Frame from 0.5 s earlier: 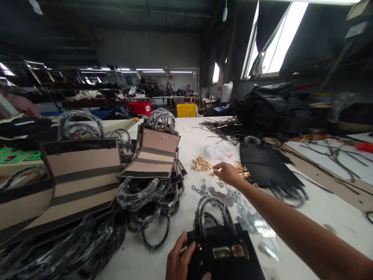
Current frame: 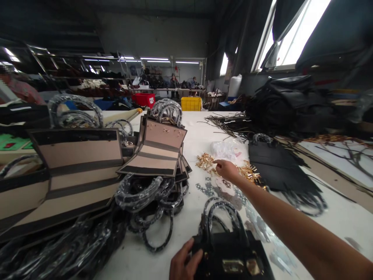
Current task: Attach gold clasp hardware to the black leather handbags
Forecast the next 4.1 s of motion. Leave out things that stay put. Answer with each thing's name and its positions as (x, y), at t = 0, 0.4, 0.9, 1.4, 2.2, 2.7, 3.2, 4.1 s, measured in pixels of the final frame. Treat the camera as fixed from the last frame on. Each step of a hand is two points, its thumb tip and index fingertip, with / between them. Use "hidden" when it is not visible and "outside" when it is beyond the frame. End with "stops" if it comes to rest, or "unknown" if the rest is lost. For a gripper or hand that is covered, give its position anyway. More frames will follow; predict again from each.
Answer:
right hand: (218, 167)/(213, 164) (216, 173)/(212, 171) (217, 176)/(212, 170) (221, 170)/(220, 169) outside outside outside outside

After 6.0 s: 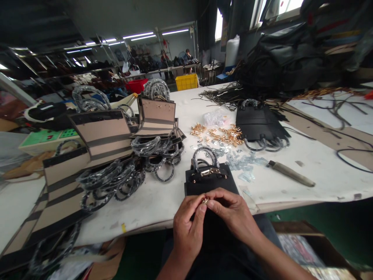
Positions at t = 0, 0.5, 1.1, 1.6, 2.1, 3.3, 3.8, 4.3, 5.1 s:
black leather handbag: (211, 186) (211, 186) (204, 207) (212, 200) (212, 200) (213, 200) stops
small gold clasp piece: (206, 201) (209, 193) (197, 191) (215, 174) (208, 172) (205, 174) hidden hidden hidden
left hand: (203, 206)/(208, 197) (202, 199)/(199, 184) (194, 180)/(183, 170) (187, 171)/(200, 170) (185, 174)/(200, 170) (183, 172)/(201, 172) (183, 171)/(201, 171) (184, 172)/(203, 173) (185, 172)/(197, 171)
right hand: (208, 203)/(206, 199) (212, 195)/(211, 195) (201, 192)/(200, 189) (216, 176)/(211, 172) (210, 174)/(207, 169) (208, 175)/(203, 172) (209, 174)/(207, 175) (206, 178)/(206, 177) (206, 177)/(208, 178)

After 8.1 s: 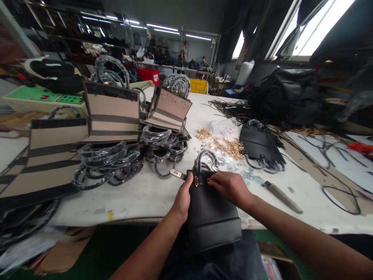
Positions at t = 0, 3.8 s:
black leather handbag: (213, 209) (209, 186)
right hand: (211, 182)/(211, 183) (204, 140)/(203, 141)

